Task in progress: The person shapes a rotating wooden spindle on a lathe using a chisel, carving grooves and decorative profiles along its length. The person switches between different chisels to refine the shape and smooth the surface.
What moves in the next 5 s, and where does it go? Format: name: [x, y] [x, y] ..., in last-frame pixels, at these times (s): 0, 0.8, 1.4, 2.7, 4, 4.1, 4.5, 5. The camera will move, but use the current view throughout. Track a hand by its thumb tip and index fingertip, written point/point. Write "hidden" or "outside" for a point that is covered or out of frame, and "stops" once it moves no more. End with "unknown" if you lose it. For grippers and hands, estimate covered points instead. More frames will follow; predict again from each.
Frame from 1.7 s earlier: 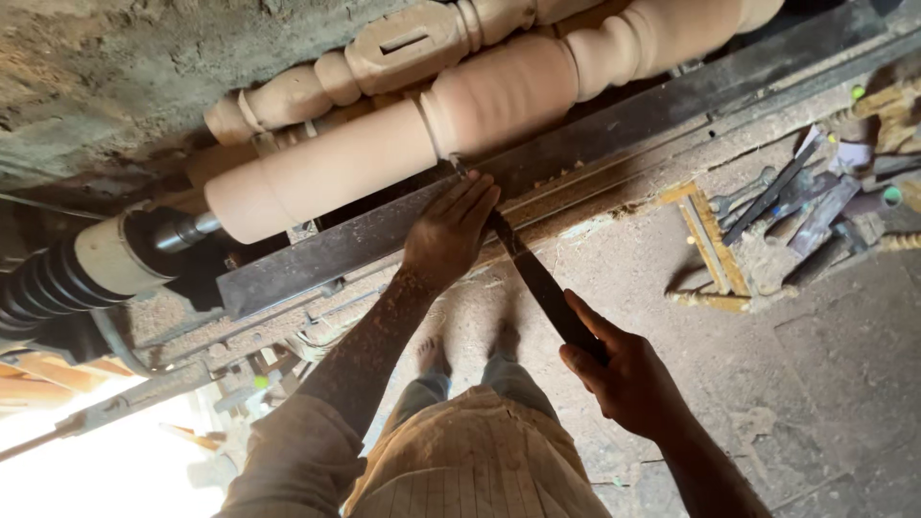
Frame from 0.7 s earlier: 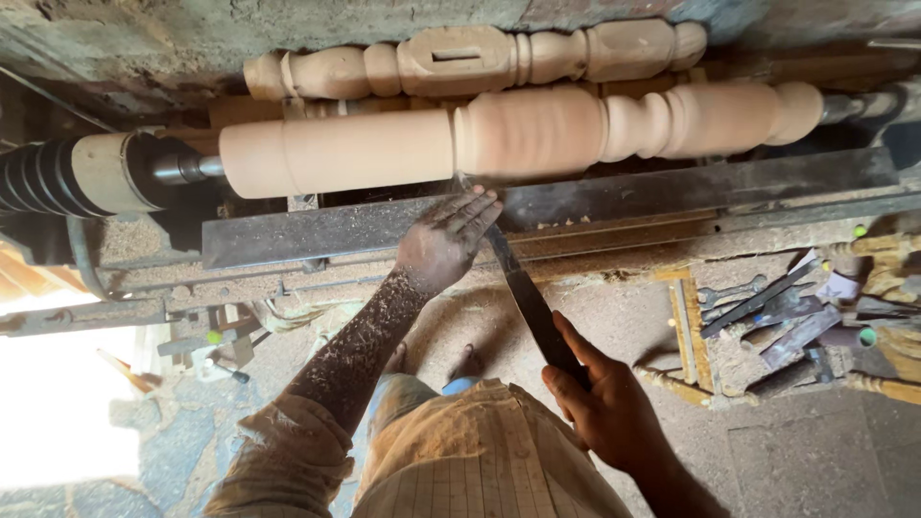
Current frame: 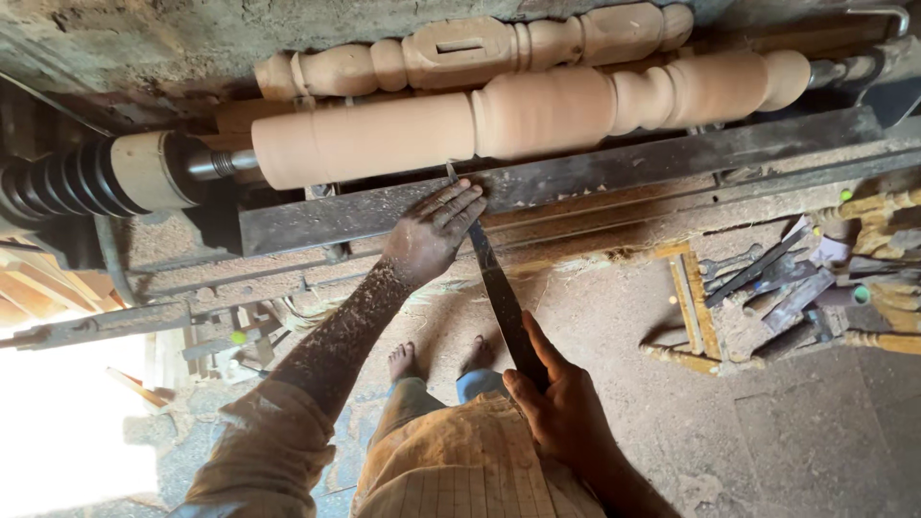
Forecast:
long dark flat turning chisel: [498, 285] [498, 283] [481, 286] [479, 283] [459, 293] [461, 290] [458, 288] [510, 282]
left hand: [453, 223]/[481, 200] [458, 214]/[475, 200] [458, 212]/[477, 203] [455, 221]/[469, 200] [454, 225]/[464, 203] [450, 226]/[463, 203] [448, 223]/[466, 195] [469, 223]/[486, 202]
right hand: [509, 379]/[530, 317] [509, 371]/[527, 308] [485, 379]/[512, 313] [480, 371]/[507, 313] [448, 390]/[487, 327] [451, 386]/[487, 321] [448, 380]/[485, 324] [522, 365]/[544, 311]

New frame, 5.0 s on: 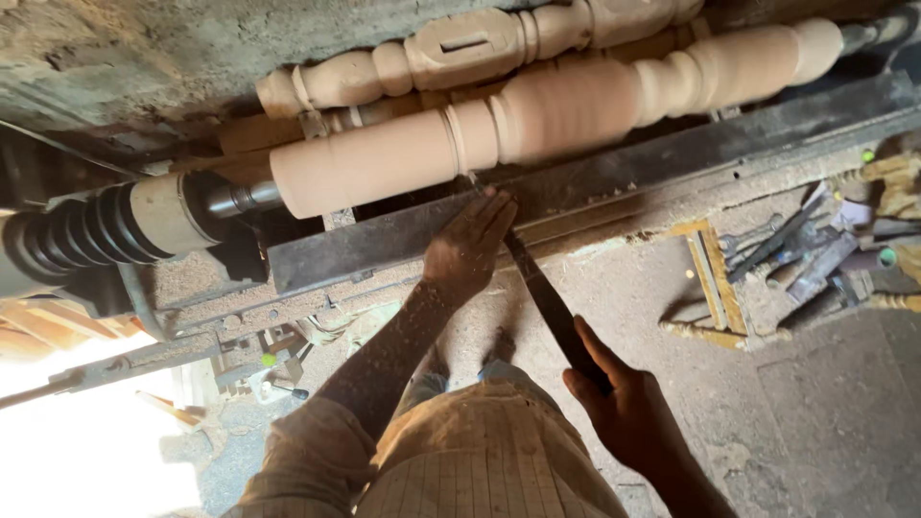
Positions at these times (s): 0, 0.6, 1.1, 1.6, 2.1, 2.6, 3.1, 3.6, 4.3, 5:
long dark flat turning chisel: [541, 288] [548, 272] [544, 279] [496, 313] [484, 311] [476, 312] [477, 310] [557, 302] [572, 263] [565, 266]
left hand: [492, 229]/[508, 206] [480, 223]/[501, 189] [481, 218]/[500, 194] [470, 239]/[486, 219] [469, 242]/[480, 215] [470, 243]/[478, 209] [473, 245]/[481, 206] [511, 232]/[521, 218] [507, 214]/[513, 193] [501, 212]/[511, 192]
right hand: [564, 374]/[580, 315] [589, 346]/[589, 284] [573, 356]/[579, 291] [507, 400]/[520, 332] [487, 397]/[506, 334] [467, 390]/[492, 329] [469, 389]/[495, 329] [585, 378]/[586, 321] [625, 325]/[604, 267] [614, 334]/[599, 276]

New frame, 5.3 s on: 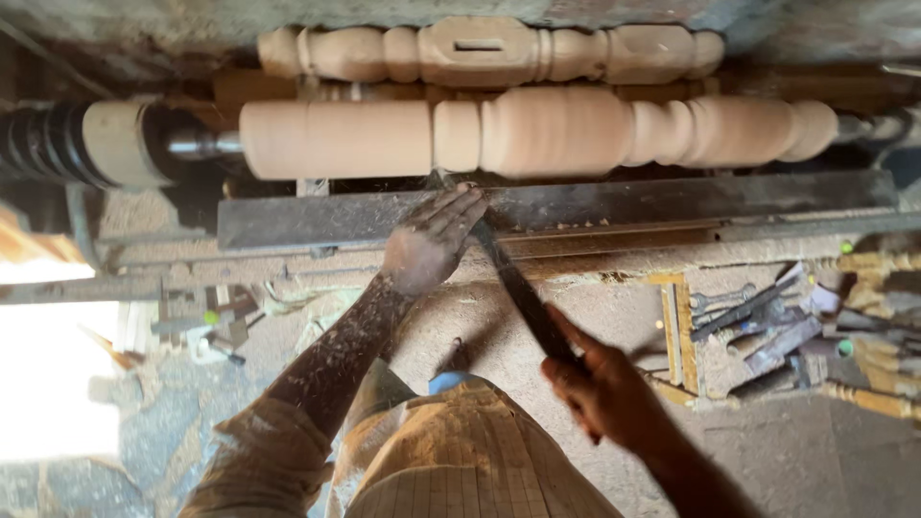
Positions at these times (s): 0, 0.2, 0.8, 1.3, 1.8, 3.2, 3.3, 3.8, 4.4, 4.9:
long dark flat turning chisel: [521, 294] [497, 308] [455, 310] [451, 309] [439, 310] [476, 308] [471, 308] [456, 311] [443, 309] [452, 307]
left hand: [469, 221]/[487, 203] [461, 234]/[487, 221] [469, 246]/[491, 217] [467, 245]/[490, 221] [466, 243]/[489, 216] [461, 237]/[487, 216] [459, 236]/[488, 214] [459, 243]/[489, 217] [469, 240]/[486, 218] [469, 241]/[491, 217]
right hand: [548, 370]/[553, 306] [501, 396]/[525, 338] [409, 390]/[466, 351] [406, 383]/[465, 353] [387, 378]/[450, 344] [457, 405]/[498, 353] [444, 394]/[490, 341] [414, 391]/[473, 348] [393, 386]/[457, 353] [406, 383]/[466, 347]

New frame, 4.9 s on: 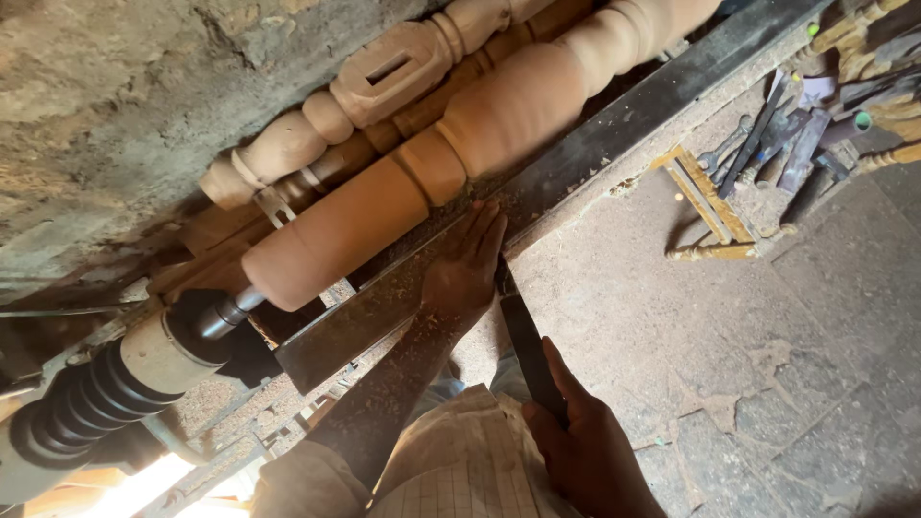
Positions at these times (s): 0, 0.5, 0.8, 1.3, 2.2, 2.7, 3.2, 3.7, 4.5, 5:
long dark flat turning chisel: [517, 315] [524, 309] [557, 293] [574, 262] [537, 305] [525, 311] [519, 314] [512, 315] [510, 312] [554, 307]
left hand: [493, 248]/[499, 216] [495, 246]/[501, 213] [505, 240]/[506, 215] [502, 230]/[488, 206] [485, 240]/[498, 211] [489, 242]/[496, 208] [492, 242]/[494, 207] [498, 240]/[493, 204] [487, 231]/[491, 193] [498, 312]/[492, 276]
right hand: [523, 405]/[550, 341] [536, 401]/[557, 338] [598, 376]/[594, 305] [644, 317]/[606, 256] [573, 394]/[571, 322] [545, 403]/[555, 332] [529, 401]/[548, 331] [521, 401]/[538, 330] [519, 395]/[540, 328] [587, 391]/[592, 321]

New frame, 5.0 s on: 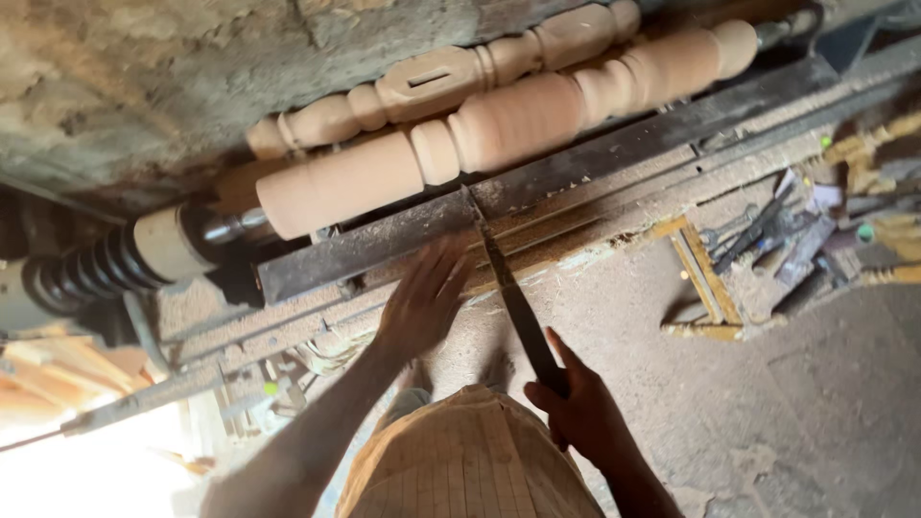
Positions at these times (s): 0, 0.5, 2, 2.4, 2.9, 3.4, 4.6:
long dark flat turning chisel: [517, 304] [547, 294] [410, 336] [403, 338] [403, 340] [411, 339] [411, 340]
left hand: [468, 301]/[467, 262] [380, 474]/[376, 474] [375, 264]/[386, 251] [368, 271]/[384, 250] [369, 272]/[378, 250] [373, 272]/[383, 254] [373, 260]/[382, 245]
right hand: [527, 385]/[550, 328] [575, 367]/[584, 308] [423, 418]/[442, 355] [408, 426]/[432, 365] [409, 423]/[438, 367] [419, 421]/[442, 364] [422, 416]/[445, 360]

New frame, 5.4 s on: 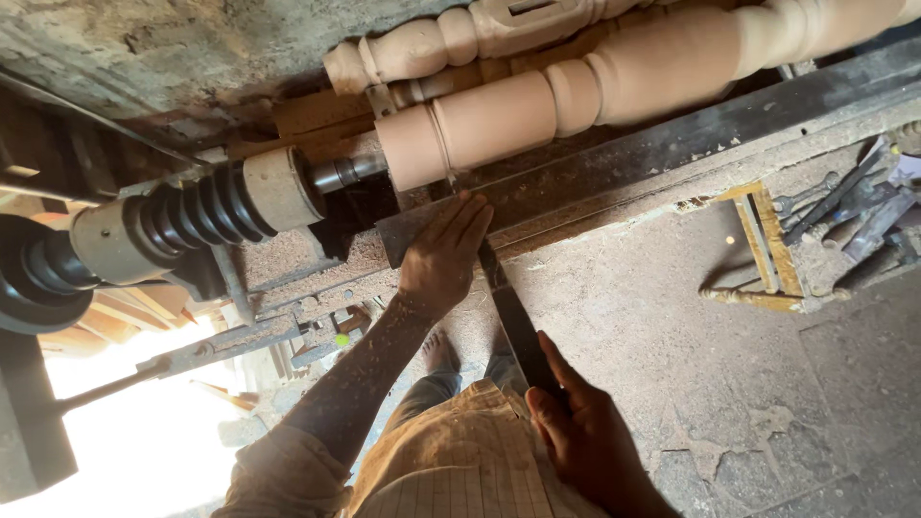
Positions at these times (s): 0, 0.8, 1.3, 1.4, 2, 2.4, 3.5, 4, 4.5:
long dark flat turning chisel: [508, 304] [501, 300] [568, 278] [567, 274] [577, 253] [580, 253] [552, 271] [558, 268] [552, 271]
left hand: [471, 230]/[486, 210] [472, 231]/[482, 207] [497, 220]/[520, 194] [495, 217]/[518, 195] [483, 210]/[510, 184] [498, 206]/[504, 181] [487, 219]/[506, 191] [479, 210]/[500, 180] [484, 223]/[504, 187]
right hand: [529, 395]/[542, 331] [516, 388]/[530, 331] [606, 362]/[613, 297] [610, 355]/[613, 293] [634, 328]/[624, 268] [634, 314]/[618, 256] [599, 352]/[597, 290] [598, 337]/[597, 275] [590, 346]/[588, 282]

